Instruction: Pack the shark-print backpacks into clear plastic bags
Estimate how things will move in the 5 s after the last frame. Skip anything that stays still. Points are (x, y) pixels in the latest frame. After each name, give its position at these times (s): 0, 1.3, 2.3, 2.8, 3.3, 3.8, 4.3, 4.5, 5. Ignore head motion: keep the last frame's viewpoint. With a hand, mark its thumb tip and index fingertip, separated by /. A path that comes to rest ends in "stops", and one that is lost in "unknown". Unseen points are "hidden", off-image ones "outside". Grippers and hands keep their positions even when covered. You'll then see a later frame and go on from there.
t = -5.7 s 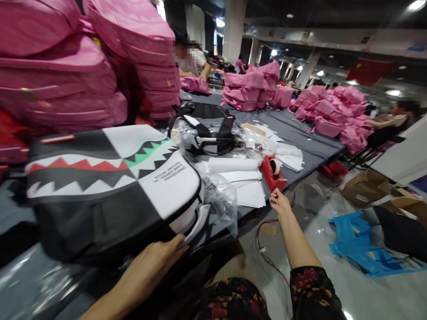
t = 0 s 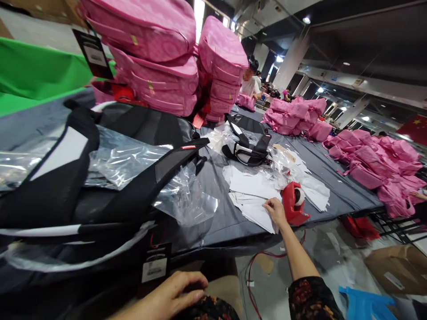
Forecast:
white tissue paper sheet: (255, 203) (169, 301) (193, 255) (188, 261) (182, 269) (166, 272) (173, 274) stops
left hand: (204, 293)/(207, 286) (165, 240)/(166, 228) (184, 250)/(181, 252) (153, 229)/(153, 225) (150, 229)/(144, 229) (145, 233)/(146, 231) (150, 229)/(149, 227) (154, 228)/(150, 227) (150, 231)/(153, 229)
right hand: (264, 203)/(267, 207) (163, 267)/(172, 275) (149, 232)/(162, 221) (155, 228)/(155, 220) (160, 217)/(159, 221) (151, 237)/(146, 231) (154, 240)/(147, 234) (157, 226)/(156, 221) (153, 238)/(150, 230)

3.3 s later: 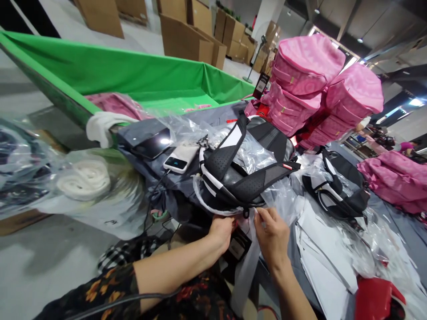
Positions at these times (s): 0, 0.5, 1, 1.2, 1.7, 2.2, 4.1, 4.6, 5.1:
white tissue paper sheet: (247, 265) (238, 256) (241, 263) (241, 261) (240, 261) (241, 259) hidden (249, 263) (247, 261)
right hand: (256, 212)/(251, 213) (243, 221)/(241, 213) (244, 225)/(243, 217) (250, 216)/(251, 212) (242, 222)/(242, 214) (249, 212)/(246, 220) (333, 278)/(326, 296) (249, 214)/(250, 219) (254, 217)/(252, 222)

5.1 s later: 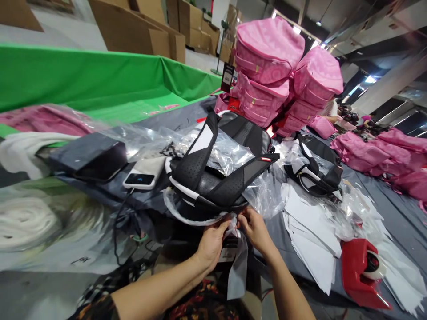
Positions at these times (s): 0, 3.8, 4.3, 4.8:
black and white shark-print backpack: (220, 167) (243, 175) (244, 174) (255, 183)
right hand: (240, 216)/(238, 221) (213, 146)/(212, 150) (227, 126)/(225, 115) unknown

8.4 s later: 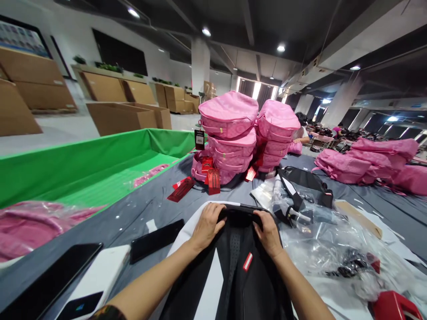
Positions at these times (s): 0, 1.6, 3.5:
black and white shark-print backpack: (230, 267) (227, 253) (221, 280)
left hand: (223, 218)/(227, 210) (244, 231)/(246, 217) (242, 216)/(236, 220)

